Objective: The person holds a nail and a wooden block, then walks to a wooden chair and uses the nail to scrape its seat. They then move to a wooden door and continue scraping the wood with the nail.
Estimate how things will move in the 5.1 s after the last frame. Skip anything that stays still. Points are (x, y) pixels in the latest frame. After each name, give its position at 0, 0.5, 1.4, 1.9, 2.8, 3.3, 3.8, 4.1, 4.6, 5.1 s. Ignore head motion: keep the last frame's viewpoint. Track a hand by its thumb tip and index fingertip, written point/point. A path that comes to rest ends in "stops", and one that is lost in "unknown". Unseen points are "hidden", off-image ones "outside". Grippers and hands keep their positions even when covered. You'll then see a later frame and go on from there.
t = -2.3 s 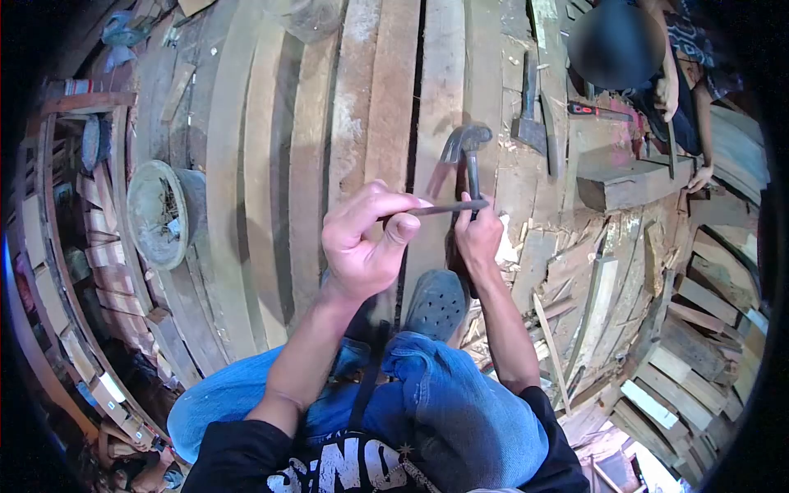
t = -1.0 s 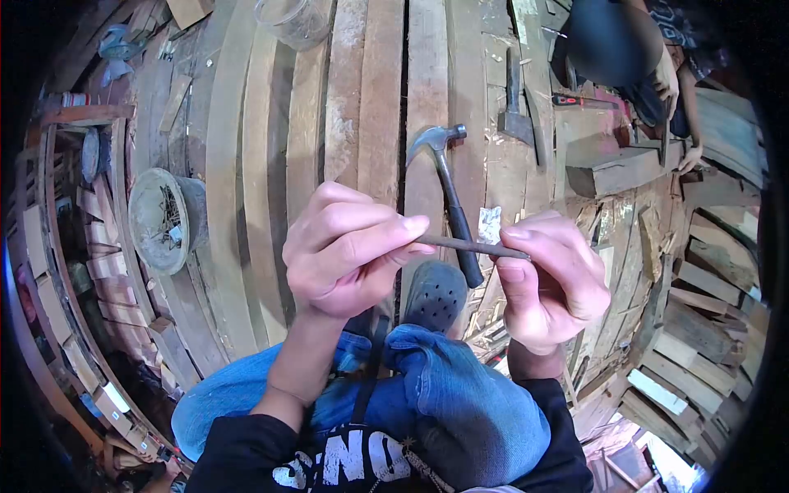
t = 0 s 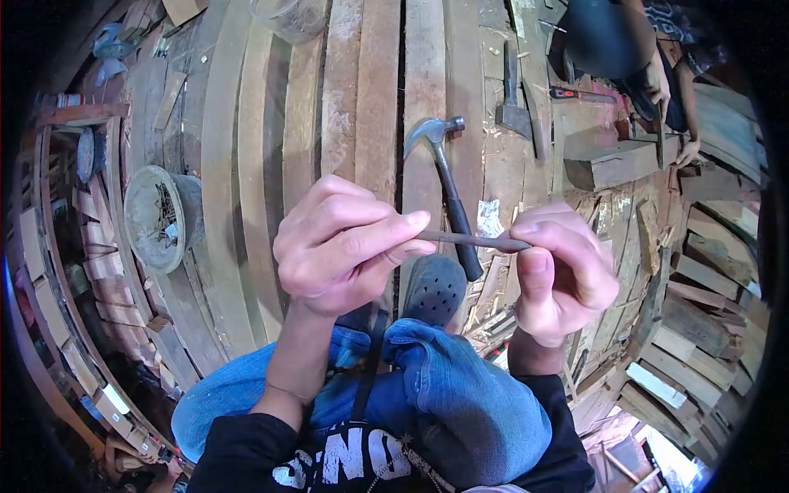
thin dark nail-like stick: (462, 239) (453, 231) (457, 211) (456, 207) (474, 226) (489, 215) (480, 211) (483, 188) (614, 145) hidden
sandpaper-wrapped wooden block: (534, 121) (534, 121) (534, 121) (534, 121) (534, 121) (534, 121) (534, 121) (534, 121) (544, 128) (621, 159)
left hand: (429, 245)/(418, 215) (427, 238)/(418, 210) (423, 227)/(414, 206) (423, 223)/(417, 205) (454, 233)/(449, 227) (469, 219)/(470, 225) (473, 221)/(470, 226) (472, 196)/(472, 193) (606, 149)/(595, 146) unknown
right hand: (510, 246)/(518, 230) (493, 245)/(524, 222) (475, 266)/(526, 182) (464, 272)/(510, 176) (501, 222)/(524, 194) (527, 205)/(529, 197) (582, 177)/(574, 173) (540, 146)/(558, 146) (542, 159)/(553, 160) (663, 162)/(665, 161)

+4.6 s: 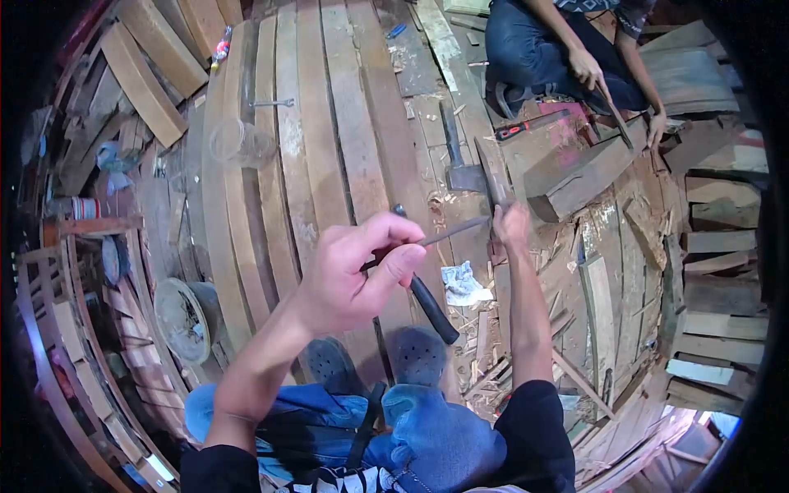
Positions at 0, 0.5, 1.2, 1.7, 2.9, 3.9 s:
thin dark nail-like stick: (438, 235) (194, 329) (171, 234) (128, 221) (123, 252) (149, 276)
sandpaper-wrapped wooden block: (496, 176) (528, 206) (272, 173) (226, 219) (205, 252) (208, 230)
left hand: (419, 249)/(419, 245) (217, 390)/(230, 326) (186, 282)/(198, 232) (119, 252)/(166, 274) (119, 287)/(168, 302) (145, 303)/(159, 260)
right hand: (496, 209)/(510, 206) (556, 197)/(565, 190) (184, 251)/(229, 183) (176, 331)/(155, 252) (111, 382)/(176, 287) (183, 325)/(92, 237)

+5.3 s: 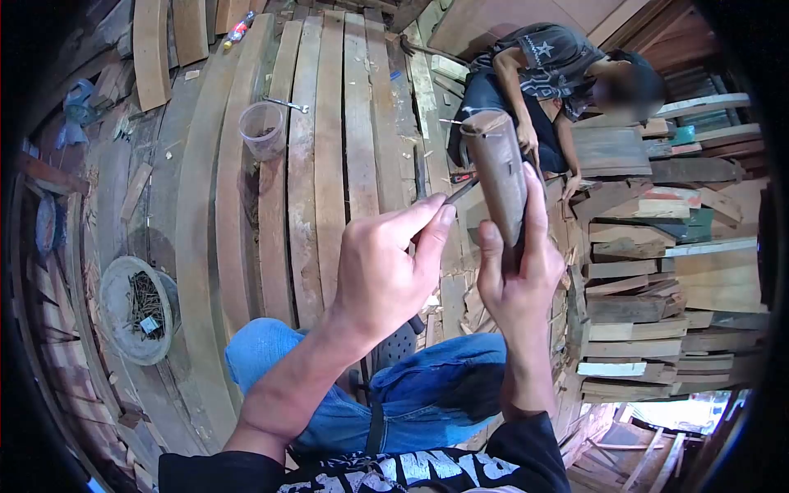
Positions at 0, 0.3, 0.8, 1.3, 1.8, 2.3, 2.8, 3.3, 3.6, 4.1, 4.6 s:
sandpaper-wrapped wooden block: (499, 179) (513, 178) (484, 183) (499, 178) (493, 182) (493, 182) (494, 180) (490, 180) (511, 173) (493, 176) (473, 185)
right hand: (486, 219)/(533, 165) (496, 215)/(546, 166) (480, 222)/(526, 167) (483, 220)/(528, 167) (481, 226)/(524, 170) (480, 224)/(526, 171) (484, 222)/(527, 167) (478, 224)/(525, 170) (494, 217)/(541, 166) (480, 221)/(525, 168) (464, 233)/(509, 174)

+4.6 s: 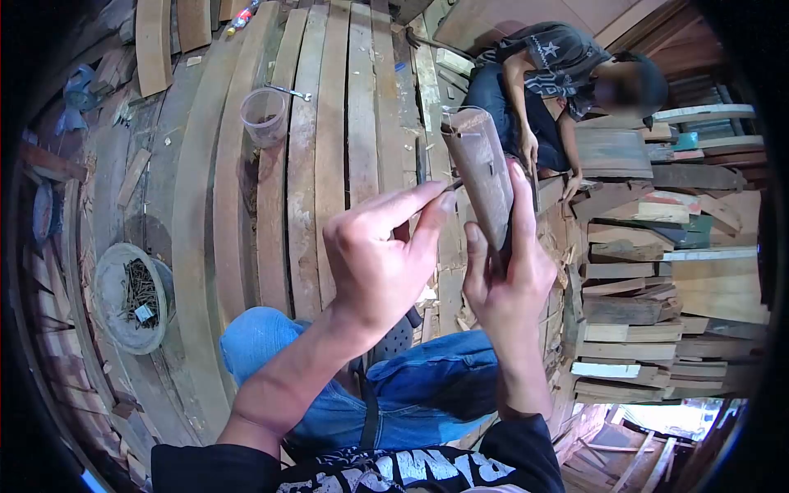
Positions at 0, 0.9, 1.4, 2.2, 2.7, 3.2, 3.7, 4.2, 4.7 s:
thin dark nail-like stick: (452, 186) (491, 207) (510, 239) (511, 243) (494, 214) (479, 212) (477, 210) (483, 212) (475, 214)
sandpaper-wrapped wooden block: (483, 176) (588, 182) (618, 225) (619, 233) (544, 202) (498, 191) (508, 185) (511, 184) (489, 195)
left hand: (441, 204)/(437, 184) (465, 221)/(463, 199) (474, 244)/(489, 229) (474, 244)/(493, 232) (479, 233)/(480, 215) (464, 229)/(462, 212) stops
right hand: (472, 225)/(520, 166) (557, 209)/(591, 180) (542, 252)/(556, 216) (522, 254)/(530, 272) (517, 254)/(548, 212) (481, 237)/(532, 198) (488, 236)/(532, 198) (491, 233)/(534, 198) (475, 249)/(518, 207)

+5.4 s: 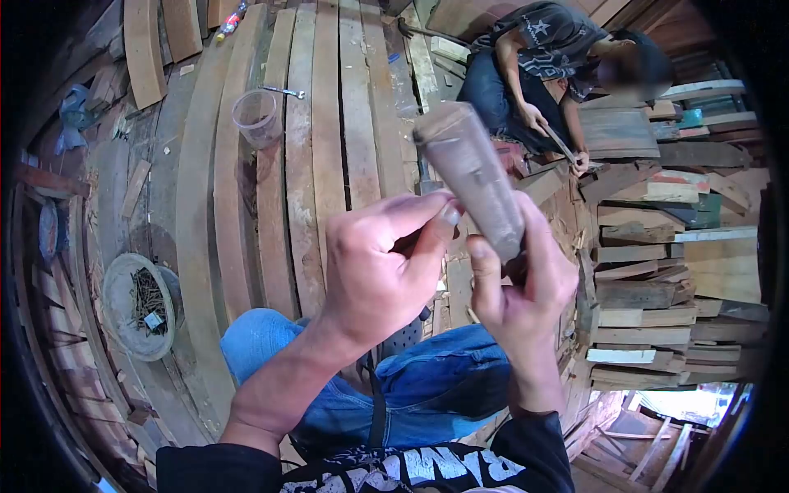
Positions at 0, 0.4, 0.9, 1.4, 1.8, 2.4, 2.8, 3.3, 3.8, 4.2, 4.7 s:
thin dark nail-like stick: (461, 198) (459, 198) (466, 198) (468, 195) (467, 194) (481, 200) (475, 200) (481, 204) (489, 208) (487, 201) (478, 207)
sandpaper-wrapped wooden block: (472, 180) (476, 179) (487, 177) (499, 169) (497, 165) (546, 155) (507, 188) (541, 165) (581, 192) (552, 198) (555, 174)
left hand: (449, 210)/(449, 195) (451, 215)/(450, 199) (448, 215)/(450, 200) (450, 218)/(452, 202) (448, 217)/(450, 199) (460, 217)/(459, 199) (458, 217)/(457, 195) (462, 220)/(460, 199) (468, 231)/(468, 201) (465, 215)/(466, 194) (463, 221)/(456, 211)
right hand: (478, 225)/(524, 181) (477, 229)/(518, 185) (474, 236)/(517, 191) (478, 229)/(524, 184) (476, 228)/(519, 182) (532, 203)/(551, 174) (496, 247)/(531, 194) (520, 218)/(552, 182) (586, 256)/(547, 212) (529, 259)/(523, 222) (538, 224)/(533, 216)

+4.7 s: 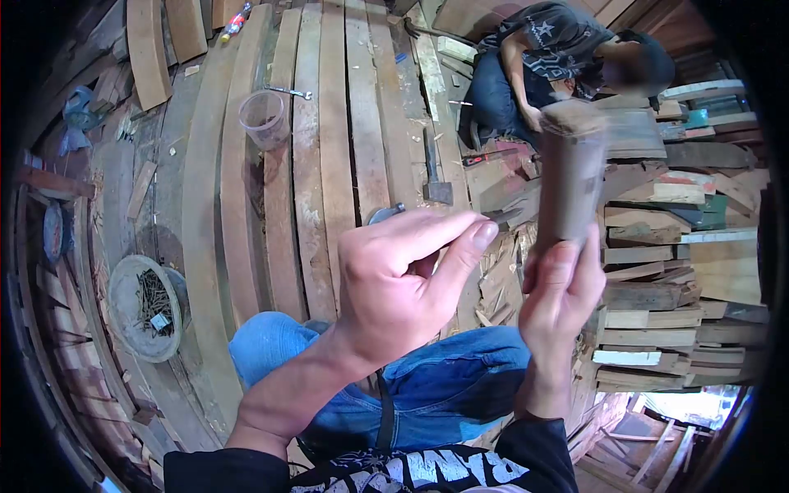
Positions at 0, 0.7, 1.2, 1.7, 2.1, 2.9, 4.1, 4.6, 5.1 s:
thin dark nail-like stick: (494, 216) (497, 216) (486, 215) (484, 208) (482, 207) (497, 217) (492, 221) (508, 232) (511, 237)
sandpaper-wrapped wooden block: (570, 182) (536, 203) (512, 194) (521, 179) (513, 185) (560, 170) (518, 197) (610, 193) (568, 164)
left hand: (479, 230)/(472, 219) (477, 231)/(475, 223) (468, 228)/(462, 213) (465, 228)/(465, 214) (461, 225)/(459, 206) (474, 230)/(473, 213) (483, 232)/(481, 217) (490, 244)/(493, 238) (487, 235)/(489, 236)
right hand: (553, 233)/(547, 224) (514, 267)/(536, 230) (495, 256)/(527, 225) (499, 242)/(525, 219) (496, 241)/(520, 217) (547, 219)/(543, 222) (504, 255)/(538, 216) (584, 247)/(578, 223) (561, 210)/(569, 202)

